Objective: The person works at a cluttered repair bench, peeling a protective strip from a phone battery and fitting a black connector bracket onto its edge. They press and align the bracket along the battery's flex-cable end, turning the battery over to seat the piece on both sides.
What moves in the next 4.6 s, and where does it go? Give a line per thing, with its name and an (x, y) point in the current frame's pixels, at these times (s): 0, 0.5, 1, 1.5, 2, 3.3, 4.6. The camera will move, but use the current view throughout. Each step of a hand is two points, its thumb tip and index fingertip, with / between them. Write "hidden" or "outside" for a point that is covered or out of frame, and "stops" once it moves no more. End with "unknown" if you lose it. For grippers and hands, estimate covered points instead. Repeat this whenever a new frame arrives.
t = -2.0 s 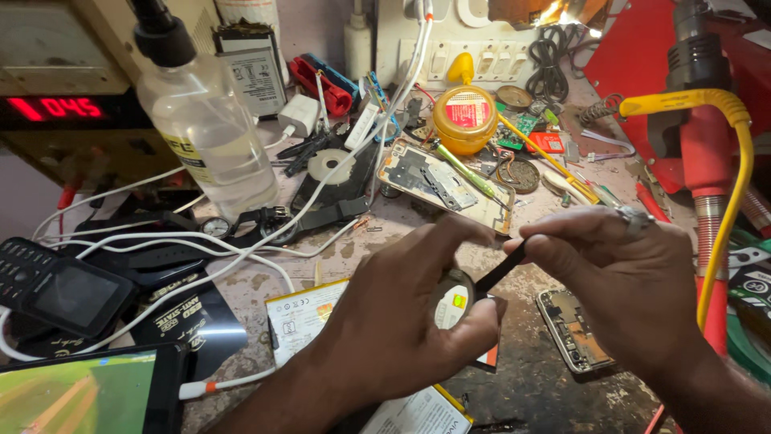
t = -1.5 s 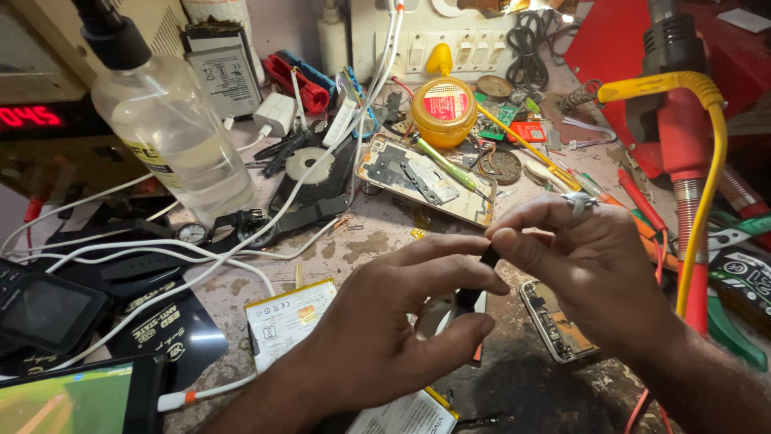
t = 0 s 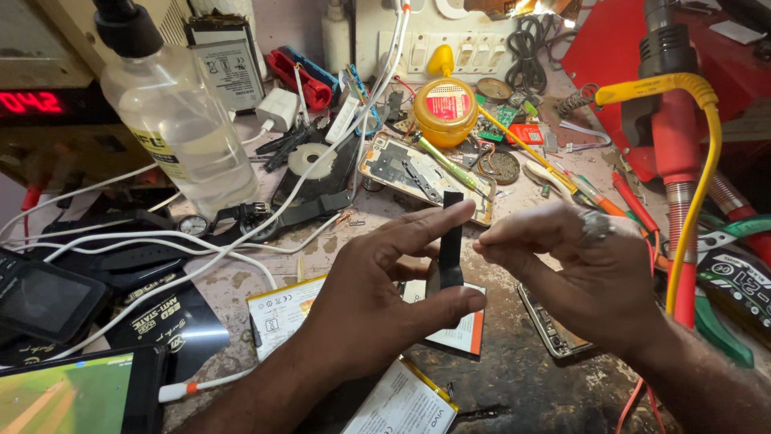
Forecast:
black tape roll: (446, 293) (450, 298) (454, 306) (456, 312) (438, 327) (354, 245) (354, 245)
grey and orange Tessco phone battery: (446, 318) (446, 318) (446, 318) (446, 318) (446, 318) (460, 257) (479, 279)
strip of black tape: (452, 231) (456, 232) (460, 239) (460, 208) (476, 259) (468, 187) (452, 256)
small metal cutter blade: (477, 246) (466, 257) (468, 254) (515, 216) hidden hidden hidden
left hand: (479, 306)/(471, 205) (484, 309)/(474, 202) (488, 317)/(486, 214) (486, 335)/(433, 141) (452, 360)/(463, 183) (418, 229)/(451, 237) (443, 255)/(476, 254)
right hand: (497, 257)/(500, 236) (482, 272)/(481, 254) (478, 293)/(478, 269) (534, 224)/(523, 209) (501, 254)/(488, 243) (457, 305)/(507, 193) (469, 263)/(467, 263)

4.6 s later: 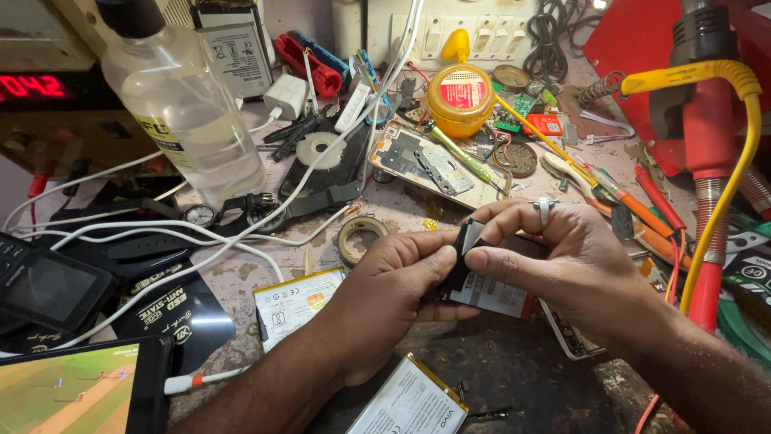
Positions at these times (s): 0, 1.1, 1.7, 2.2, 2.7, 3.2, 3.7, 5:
grey and orange Tessco phone battery: (492, 275) (495, 273) (498, 275) (496, 280) (496, 282) (481, 275) (472, 279) (489, 297)
strip of black tape: (463, 251) (465, 245) (466, 246) (467, 255) (463, 261) (463, 240) (457, 236) (489, 249)
left hand: (454, 250)/(487, 249) (469, 279)/(501, 245) (466, 279)/(498, 243) (462, 269)/(494, 256) (463, 260)/(485, 265) (459, 275)/(417, 181) (471, 254)/(464, 254) (436, 227)/(410, 173)
right hand: (480, 258)/(478, 258) (473, 262)/(476, 248) (470, 261)/(478, 244) (479, 248)/(481, 210) (481, 245)/(482, 217) (493, 232)/(483, 210) (489, 257)/(479, 244) (503, 255)/(489, 237)

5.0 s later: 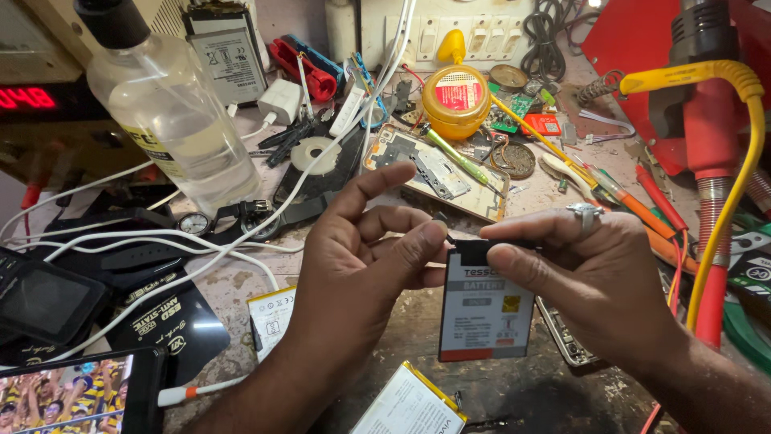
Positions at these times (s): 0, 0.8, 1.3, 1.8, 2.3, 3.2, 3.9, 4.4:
grey and orange Tessco phone battery: (488, 301) (505, 311) (512, 317) (508, 319) (506, 325) (513, 342) (514, 343) (518, 349)
strip of black tape: (488, 252) (497, 257) (500, 261) (495, 266) (489, 269) (492, 291) (499, 289) (504, 295)
left hand: (433, 232)/(407, 176) (436, 240)/(445, 232) (446, 244)/(438, 222) (450, 253)/(430, 225) (442, 252)/(432, 224) (445, 274)/(432, 242) (442, 277)/(428, 235) (444, 274)/(432, 224)
right hand: (503, 258)/(489, 239) (515, 263)/(503, 245) (521, 267)/(513, 246) (511, 272)/(506, 248) (513, 271)/(495, 258) (513, 293)/(503, 278) (524, 306)/(518, 276) (522, 302)/(520, 279)

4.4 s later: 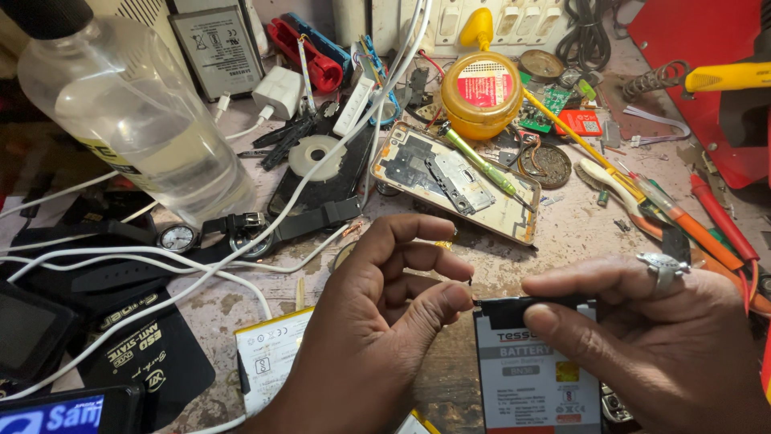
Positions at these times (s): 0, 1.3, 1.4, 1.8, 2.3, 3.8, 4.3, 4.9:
grey and orange Tessco phone battery: (538, 374) (542, 369) (542, 369) (540, 367) (538, 359) (528, 355) (538, 362) (534, 367)
strip of black tape: (524, 312) (525, 307) (525, 308) (523, 307) (527, 307) (517, 298) (515, 299) (510, 303)
left hand: (460, 296)/(448, 237) (467, 312)/(467, 291) (467, 311)/(467, 286) (457, 303)/(460, 280) (460, 306)/(463, 285) (461, 302)/(469, 294) (464, 300)/(478, 296) (460, 294)/(469, 312)
right hand: (545, 321)/(543, 295) (546, 318)/(543, 291) (547, 317)/(543, 290) (548, 323)/(545, 292) (542, 353)/(533, 316) (544, 309)/(543, 283) (543, 302)/(535, 282) (536, 307)/(528, 288)

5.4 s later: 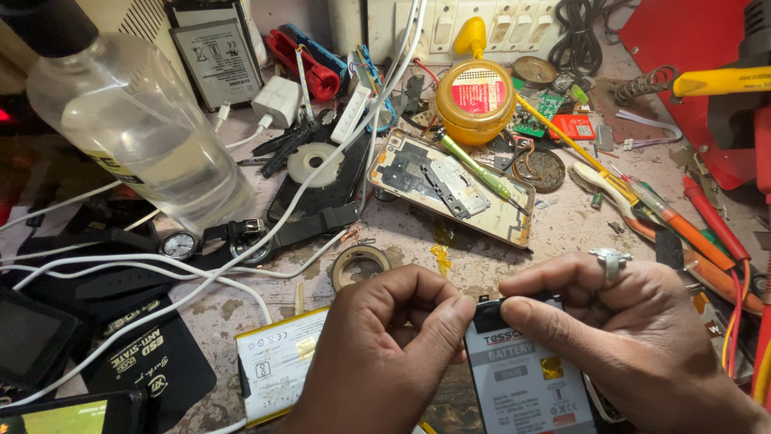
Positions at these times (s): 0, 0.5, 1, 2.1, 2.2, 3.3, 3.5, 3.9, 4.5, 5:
grey and orange Tessco phone battery: (526, 374) (507, 353) (499, 369) (440, 373) (439, 380) (447, 276) (446, 271) (416, 289) (429, 284) (428, 295)
strip of black tape: (501, 315) (499, 308) hidden (486, 352) (484, 366) (497, 309) (497, 306) (477, 313) (445, 331) (436, 337)
tiny black connector piece: hidden hidden hidden hidden hidden hidden hidden hidden (585, 264) (520, 297)
left hand: (469, 307)/(466, 315) (467, 304)/(468, 308) (480, 314)/(475, 325) (463, 325)/(454, 289) (462, 338)/(440, 282) (472, 300)/(417, 228) (463, 308)/(408, 216) (472, 330)/(466, 301) (433, 308)/(393, 244) (455, 336)/(441, 292)
right hand: (524, 321)/(519, 296) (528, 319)/(520, 286) (515, 324)/(506, 317) (498, 324)/(482, 310) (500, 332)/(488, 335) (536, 281)/(512, 278) (539, 280)/(514, 278) (498, 311)/(490, 304) (589, 275)/(590, 262) (536, 307)/(529, 284)

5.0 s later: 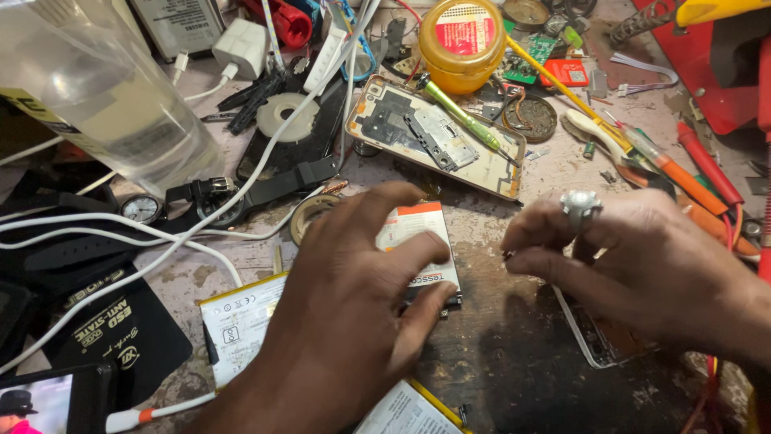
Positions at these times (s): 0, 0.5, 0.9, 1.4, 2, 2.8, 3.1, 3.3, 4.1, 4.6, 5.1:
tiny black connector piece: (508, 256) (482, 300) (468, 308) (471, 308) (470, 307) (475, 307) (475, 306) stops
left hand: (444, 296)/(429, 253) (448, 311)/(432, 301) (456, 314)/(438, 301) (456, 313)/(439, 302) (455, 311)/(437, 311) (458, 309)/(442, 307) (458, 306)/(441, 310) (457, 307)/(443, 309) (456, 309)/(445, 304) stops
right hand: (524, 265)/(518, 243) (503, 313)/(491, 293) (498, 326)/(488, 307) (500, 321)/(495, 303) (501, 319)/(496, 297) (502, 320)/(495, 297) (501, 321)/(494, 297) (503, 325)/(497, 301) (504, 321)/(499, 297) stops

